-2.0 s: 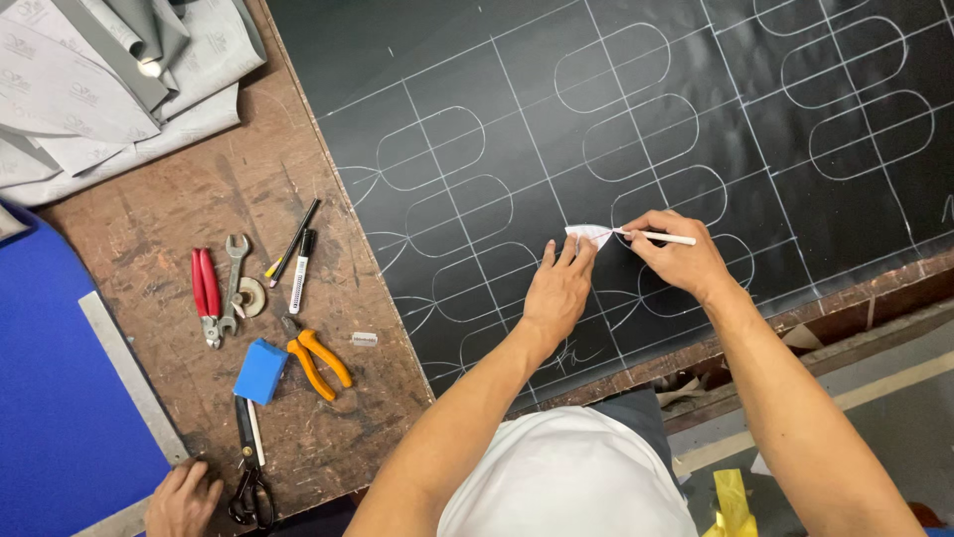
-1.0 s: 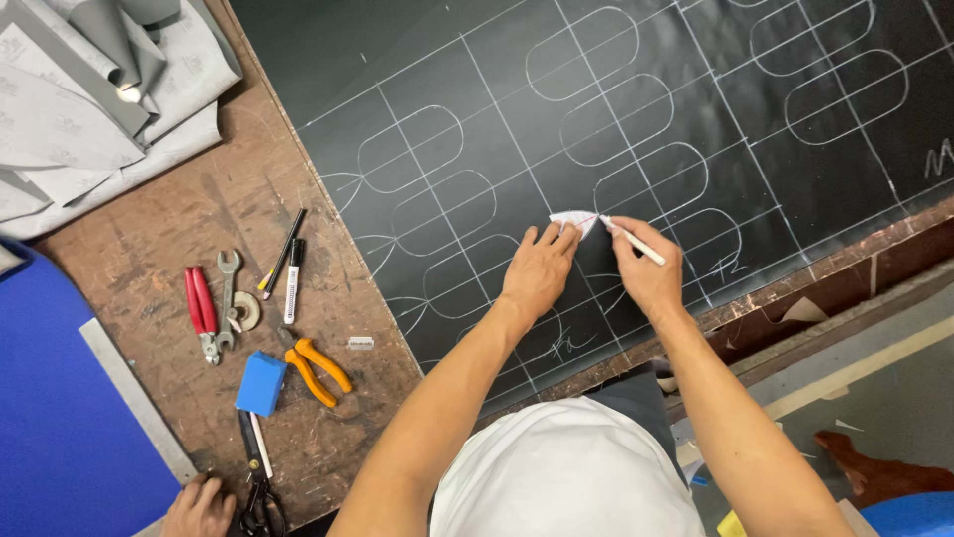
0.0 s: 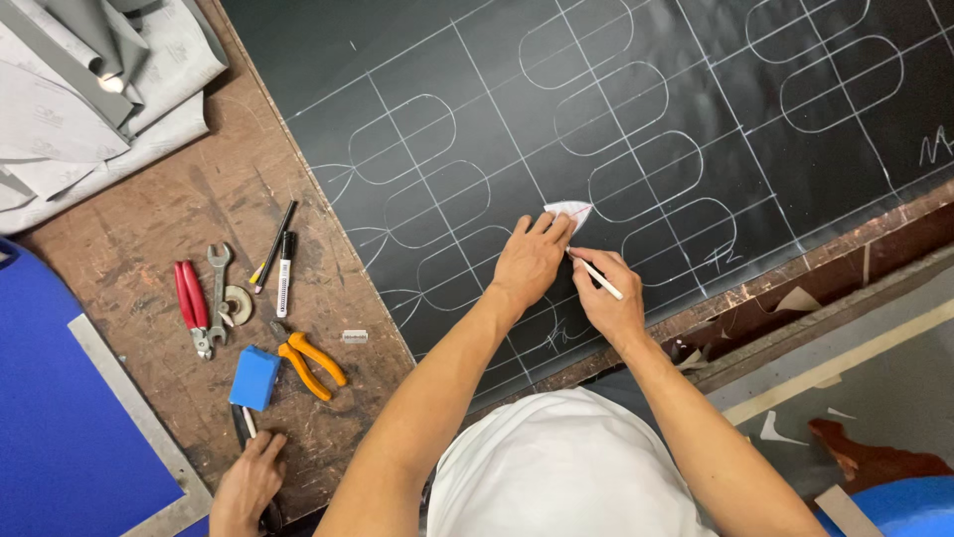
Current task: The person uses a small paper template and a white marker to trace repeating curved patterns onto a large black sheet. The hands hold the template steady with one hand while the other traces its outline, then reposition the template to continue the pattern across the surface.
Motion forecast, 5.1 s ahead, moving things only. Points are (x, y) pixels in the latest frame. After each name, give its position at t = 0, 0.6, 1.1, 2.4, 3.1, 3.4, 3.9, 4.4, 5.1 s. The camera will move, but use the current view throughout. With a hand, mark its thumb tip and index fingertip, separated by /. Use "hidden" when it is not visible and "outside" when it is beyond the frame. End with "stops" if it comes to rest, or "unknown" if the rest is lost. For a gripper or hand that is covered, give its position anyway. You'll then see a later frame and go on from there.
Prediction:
small white paper template: (569, 213) (568, 213) (558, 194) (534, 151) (535, 153) (537, 157) stops
white marking pen: (596, 276) (620, 237) (633, 280) (645, 287) (663, 273) (626, 195) (582, 177) (616, 146) (590, 166)
left hand: (558, 250)/(570, 219) (551, 250)/(569, 219) (562, 234)/(558, 198) (545, 189)/(543, 150) (513, 193)/(542, 165) (523, 201)/(544, 165) (524, 211)/(545, 170) stops
right hand: (578, 263)/(576, 247) (604, 225)/(602, 208) (618, 268)/(616, 250) (628, 274)/(626, 258) (646, 258)/(639, 245) (610, 181)/(605, 150) (562, 177)/(559, 138) (603, 130)/(596, 110) (575, 160)/(572, 135)

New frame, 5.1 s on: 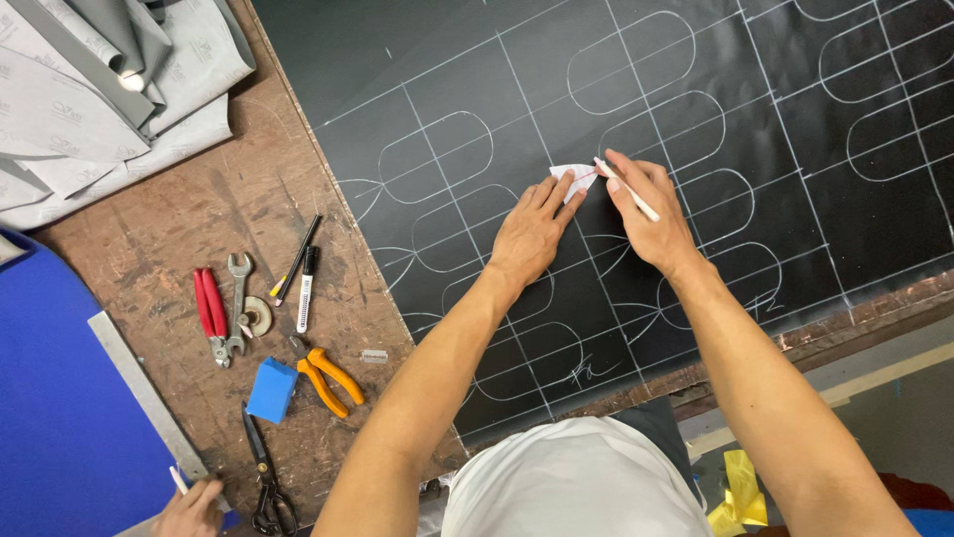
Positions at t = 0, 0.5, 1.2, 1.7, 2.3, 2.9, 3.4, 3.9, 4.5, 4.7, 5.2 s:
white marking pen: (628, 189) (655, 170) (607, 162) (642, 155) (616, 161) (647, 162) (646, 179) (631, 205) (586, 244) (593, 236) (594, 241)
right hand: (613, 183)/(611, 154) (645, 156)/(635, 140) (577, 168)/(571, 160) (618, 165)/(612, 157) (590, 166)/(583, 156) (620, 168)/(614, 162) (622, 179)/(617, 167) (614, 197)/(618, 178) (573, 228)/(575, 209) stops

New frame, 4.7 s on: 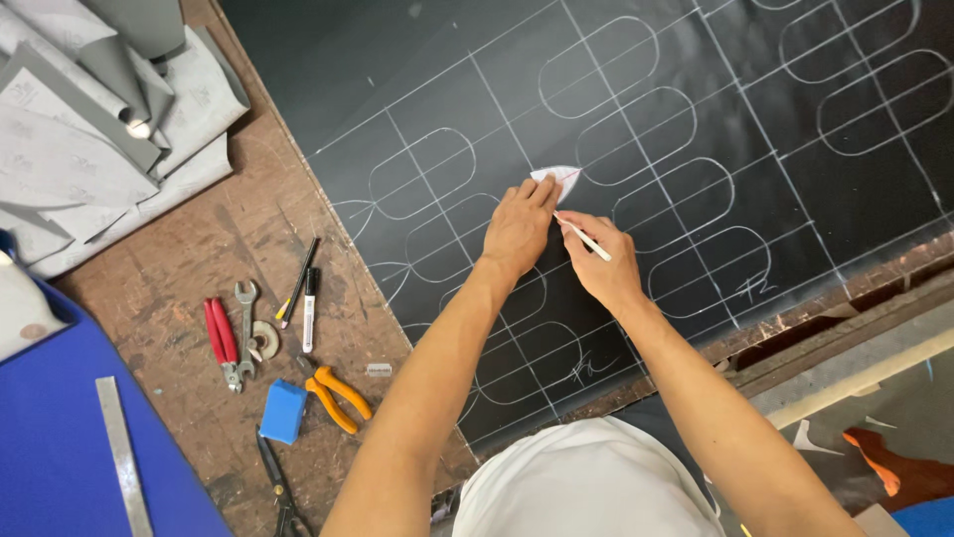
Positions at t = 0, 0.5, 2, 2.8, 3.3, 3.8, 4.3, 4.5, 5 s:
small white paper template: (558, 179) (554, 177) (520, 117) (520, 122) (515, 135) stops
white marking pen: (584, 237) (585, 241) (655, 285) (669, 280) (611, 127) (575, 135) (572, 137) (578, 126) (581, 94)
left hand: (541, 219)/(556, 184) (549, 223)/(556, 184) (534, 162)/(532, 124) (520, 163)/(529, 132) (518, 183)/(525, 143) (521, 189)/(528, 145) (520, 188)/(527, 148) (520, 187)/(526, 148) (528, 179)/(528, 147)
right hand: (567, 230)/(563, 213) (568, 233)/(566, 216) (640, 273)/(640, 252) (650, 272)/(645, 251) (591, 130)/(576, 106) (561, 146)/(540, 127) (556, 147)/(536, 130) (560, 133)/(540, 121) (559, 99)/(550, 92)

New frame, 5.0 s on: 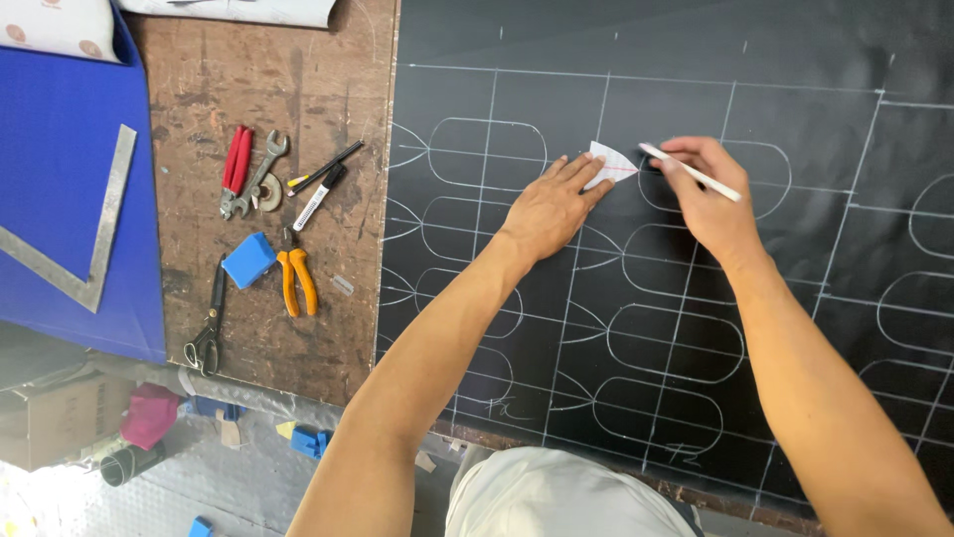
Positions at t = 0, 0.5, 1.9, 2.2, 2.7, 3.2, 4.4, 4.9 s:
small white paper template: (611, 164) (612, 164) (611, 165) (609, 163) (614, 162) (617, 161) (634, 170) (633, 170)
white marking pen: (690, 172) (655, 150) (683, 169) (652, 153) (684, 177) (680, 200) (659, 223) (598, 242)
left hand: (588, 207)/(611, 178) (583, 210)/(613, 176) (580, 206)/(611, 177) (581, 202)/(615, 173) (578, 200)/(613, 173) (583, 195)/(618, 171) (597, 194)/(633, 179) (599, 204)/(630, 179)
right hand: (667, 162)/(665, 148) (628, 153)/(624, 140) (658, 176)/(655, 165) (628, 156)/(622, 145) (655, 179)/(656, 170) (657, 192)/(660, 178) (653, 204)/(665, 185) (591, 224)/(600, 206)

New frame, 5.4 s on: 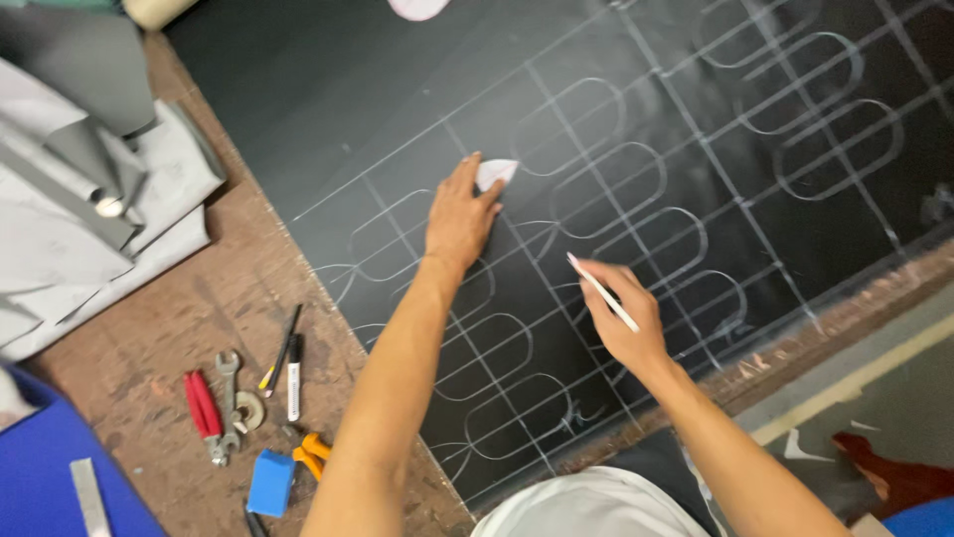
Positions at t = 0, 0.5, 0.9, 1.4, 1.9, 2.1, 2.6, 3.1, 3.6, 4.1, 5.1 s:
small white paper template: (496, 175) (552, 190) (706, 207) (707, 208) (723, 205) (723, 202) (720, 208) stops
white marking pen: (604, 294) (760, 327) (851, 238) (788, 232) (766, 229) (769, 228) (767, 231) (761, 234) (754, 242) (749, 242) (747, 247)
left hand: (498, 210)/(502, 182) (553, 214)/(557, 185) (700, 236)/(706, 205) (702, 238)/(706, 207) (709, 240)/(720, 206) (712, 255)/(720, 215) (709, 264)/(716, 224) (705, 263)/(712, 225) (701, 263)/(710, 224) (696, 261)/(706, 222) (691, 249)/(700, 216)
right hand: (587, 285)/(582, 262) (742, 314)/(741, 294) (830, 228)/(826, 209) (765, 222)/(757, 203) (745, 235)/(743, 204) (746, 231)/(741, 203) (743, 236)/(740, 205) (739, 238)/(737, 207) (732, 245)/(729, 213) (727, 248)/(725, 213) (725, 250)/(722, 217)

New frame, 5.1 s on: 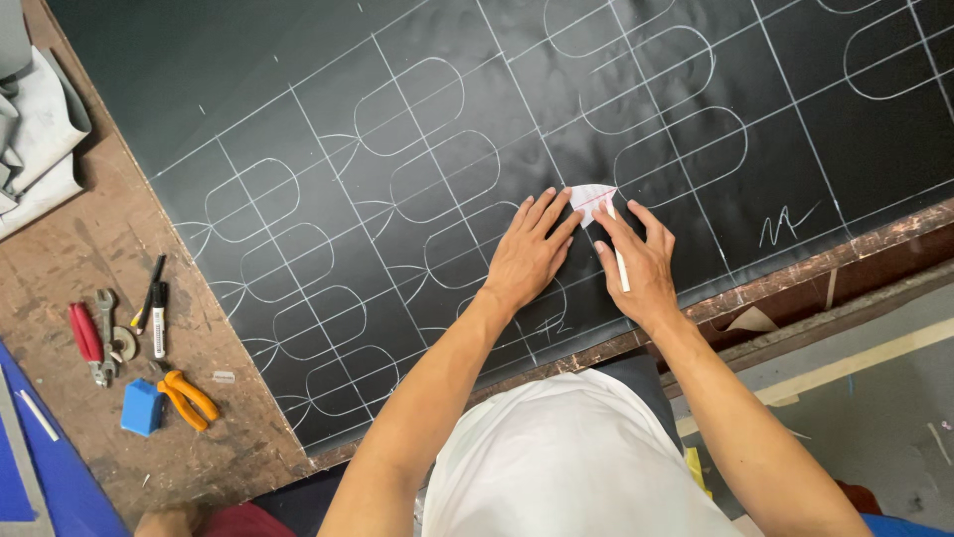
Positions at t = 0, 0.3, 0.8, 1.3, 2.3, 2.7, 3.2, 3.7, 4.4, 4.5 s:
white marking pen: (617, 246) (616, 247) (616, 244) (617, 245) (617, 246) (615, 248) (615, 249) (633, 241) (621, 177) (620, 176)
left hand: (569, 241)/(579, 209) (565, 243)/(581, 209) (564, 249)/(589, 213) (542, 245)/(570, 203) (558, 245)/(591, 210) (554, 247)/(591, 211) (562, 247)/(589, 213) (571, 244)/(598, 209) stops
right hand: (598, 247)/(596, 213) (596, 248)/(594, 214) (596, 246)/(596, 213) (599, 246)/(595, 212) (598, 247)/(595, 212) (597, 250)/(593, 215) (596, 251)/(593, 216) (614, 235)/(611, 208) (596, 187)/(584, 177) (595, 187)/(581, 178)

